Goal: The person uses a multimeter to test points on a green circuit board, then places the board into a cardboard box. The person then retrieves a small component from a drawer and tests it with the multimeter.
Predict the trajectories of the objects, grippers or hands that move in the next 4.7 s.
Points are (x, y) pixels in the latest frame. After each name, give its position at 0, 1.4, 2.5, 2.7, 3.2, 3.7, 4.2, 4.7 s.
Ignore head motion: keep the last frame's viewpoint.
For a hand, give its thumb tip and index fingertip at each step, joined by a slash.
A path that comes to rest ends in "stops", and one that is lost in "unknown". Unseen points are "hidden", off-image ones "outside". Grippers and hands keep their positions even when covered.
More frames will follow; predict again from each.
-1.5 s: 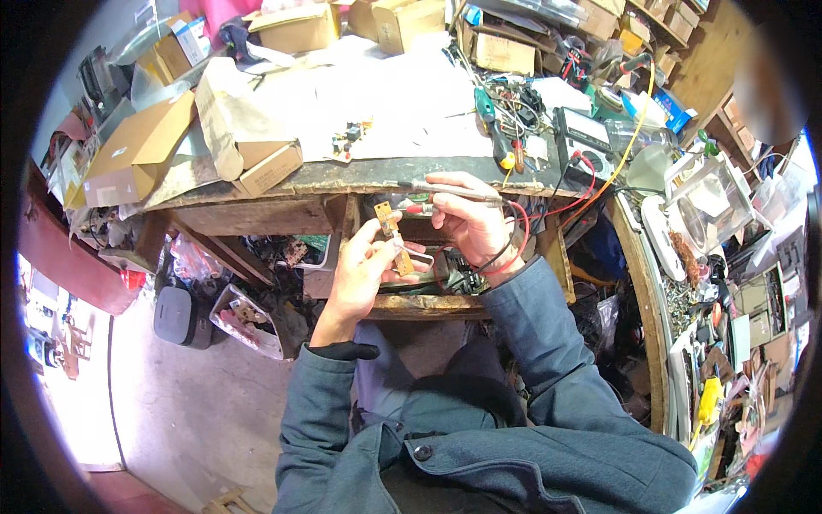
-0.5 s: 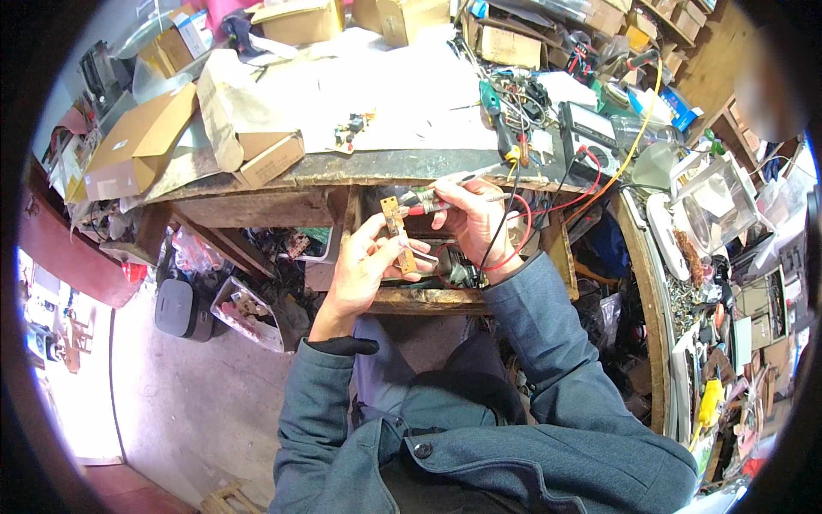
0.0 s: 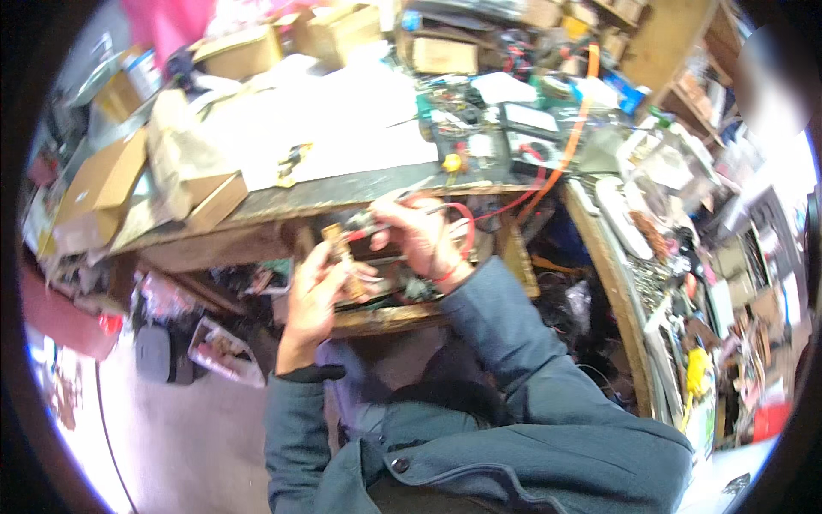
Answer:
left hand: (346, 259)/(354, 239) (346, 258)/(352, 235) (347, 262)/(350, 234) (348, 272)/(347, 233) (345, 264)/(339, 225) stops

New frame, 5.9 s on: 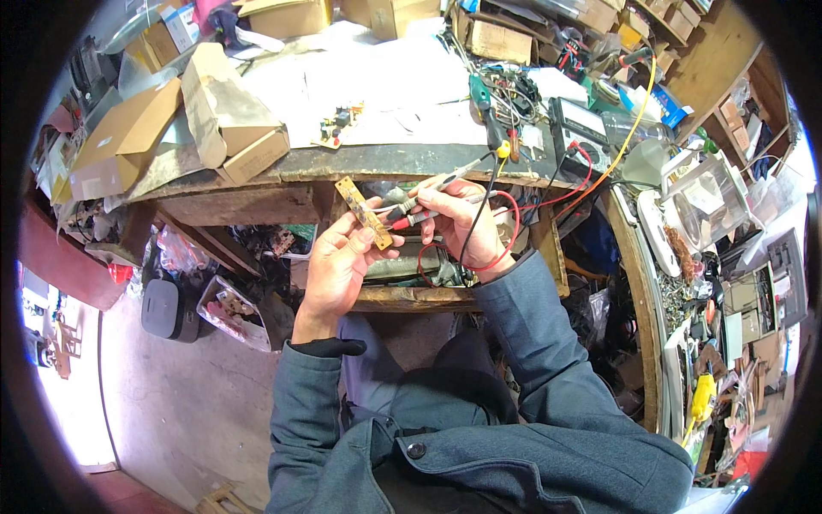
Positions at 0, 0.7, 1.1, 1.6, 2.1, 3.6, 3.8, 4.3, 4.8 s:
pair of red and black multimeter probes: (428, 202) (424, 200) (436, 199) (429, 204) (429, 204) (450, 189) (445, 192) (436, 200) (436, 199)
right hand: (425, 191)/(414, 194) (420, 189)/(413, 197) (434, 187)/(422, 193) (425, 192)/(417, 197) (425, 191)/(418, 195) (448, 180)/(434, 166) (442, 184)/(427, 170) (431, 187)/(419, 190) (433, 184)/(420, 189)

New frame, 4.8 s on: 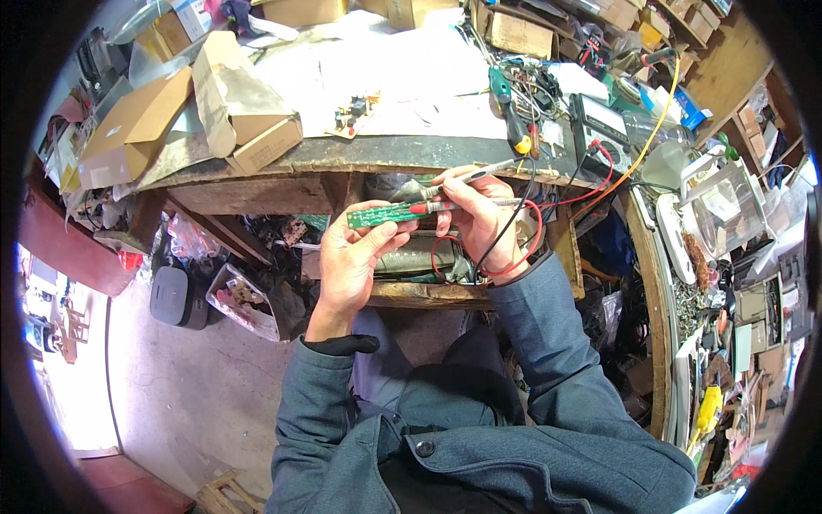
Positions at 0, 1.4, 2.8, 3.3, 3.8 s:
pair of red and black multimeter probes: (453, 194) (455, 193) (457, 192) (461, 198) (431, 216)
left hand: (390, 223)/(389, 202) (386, 219)/(383, 200) (388, 221)/(385, 201) (380, 221)/(377, 201) (378, 225)/(363, 182)
right hand: (451, 179)/(437, 184) (451, 176)/(441, 181) (449, 178)/(442, 183) (463, 173)/(454, 186) (415, 206)/(414, 215)

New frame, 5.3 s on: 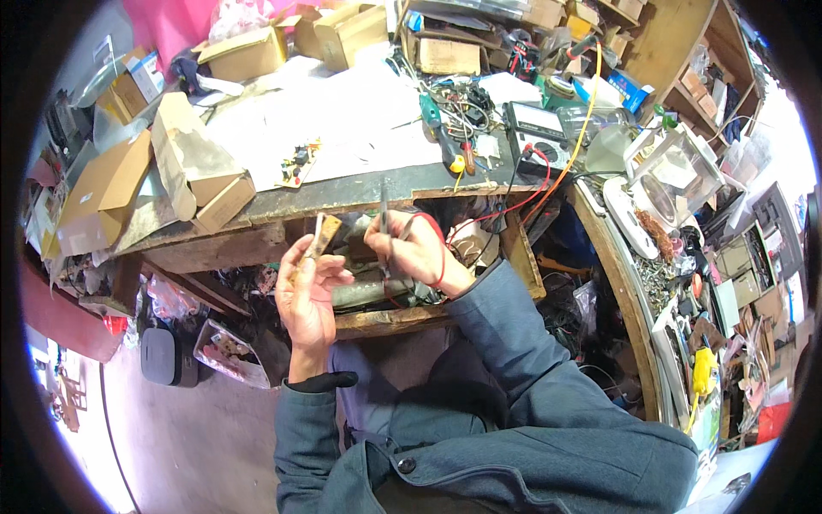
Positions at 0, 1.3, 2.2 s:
narrow green and tan circuit board: (316, 248) (333, 242) (402, 180)
pair of red and black multimeter probes: (387, 238) (375, 307) (375, 307)
left hand: (305, 260)/(310, 236) (328, 256)/(326, 237) (350, 260)/(357, 246)
right hand: (370, 241)/(372, 240) (367, 222)/(351, 218) (437, 177)/(436, 169)

